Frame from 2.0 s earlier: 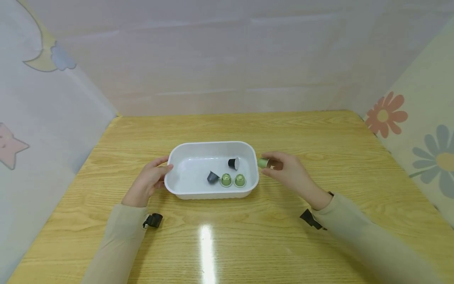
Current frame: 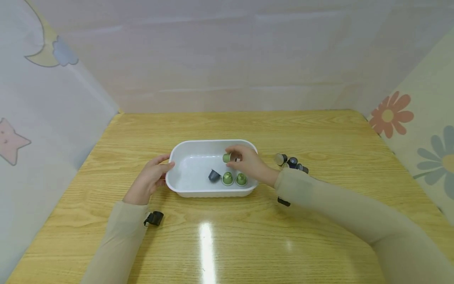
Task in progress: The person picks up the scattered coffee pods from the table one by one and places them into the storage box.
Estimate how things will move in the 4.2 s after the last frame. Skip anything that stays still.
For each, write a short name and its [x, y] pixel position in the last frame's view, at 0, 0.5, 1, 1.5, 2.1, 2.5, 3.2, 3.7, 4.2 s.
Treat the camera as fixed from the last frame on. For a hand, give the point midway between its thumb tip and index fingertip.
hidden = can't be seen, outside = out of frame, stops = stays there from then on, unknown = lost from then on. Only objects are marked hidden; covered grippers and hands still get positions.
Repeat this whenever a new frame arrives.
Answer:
green coffee pod: [228, 158] [223, 166] [224, 161] stops
right hand: [231, 158] [224, 156] [241, 159] [271, 160] [299, 159] [303, 162] [307, 164] [305, 165] [304, 166]

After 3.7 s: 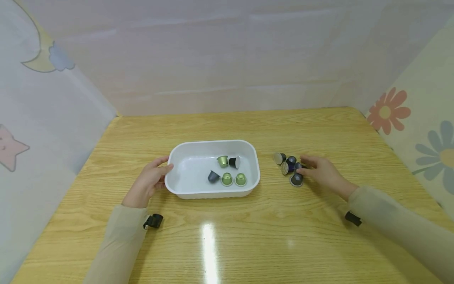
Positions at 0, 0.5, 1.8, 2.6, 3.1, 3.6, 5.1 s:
dark gray coffee pod: [301, 167] [302, 165] [295, 153] [275, 154] [259, 157] [250, 161] [222, 166]
right hand: [304, 163] [302, 165] [293, 153] [274, 155] [259, 158] [249, 163] [220, 169]

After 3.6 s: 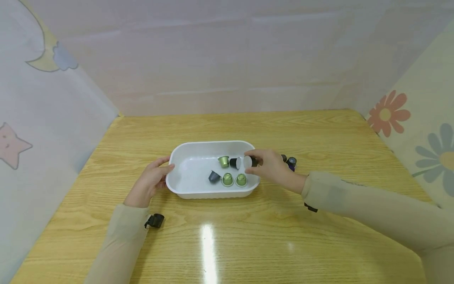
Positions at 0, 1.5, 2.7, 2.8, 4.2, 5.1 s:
dark gray coffee pod: [250, 162] [222, 167] [205, 176] [204, 176] [200, 180] [200, 180]
right hand: [250, 164] [221, 170] [202, 178] [201, 178] [256, 172] [283, 169]

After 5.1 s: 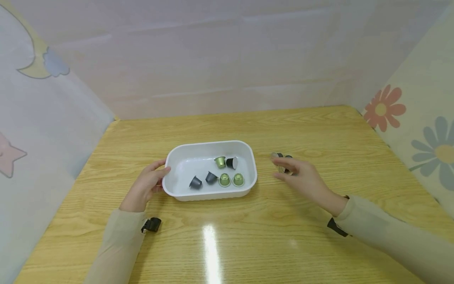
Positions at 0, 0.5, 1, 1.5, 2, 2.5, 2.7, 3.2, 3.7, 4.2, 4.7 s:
dark gray coffee pod: [294, 178] [294, 178] [294, 178] [294, 178] [294, 179] [294, 175] [293, 174] [281, 171] [266, 167] [250, 165] [239, 164]
right hand: [279, 168] [291, 169] [297, 169] [299, 173] [298, 174] [298, 171] [297, 170] [287, 166] [274, 163] [259, 161] [247, 160]

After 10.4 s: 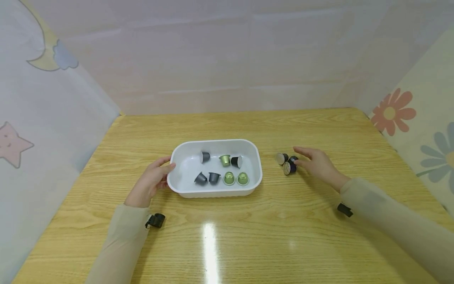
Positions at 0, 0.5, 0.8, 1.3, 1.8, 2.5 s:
dark gray coffee pod: [294, 159] [293, 159] [294, 158] [297, 152] [299, 146] [283, 145]
right hand: [299, 155] [297, 156] [297, 157] [301, 150] [302, 144] [287, 142]

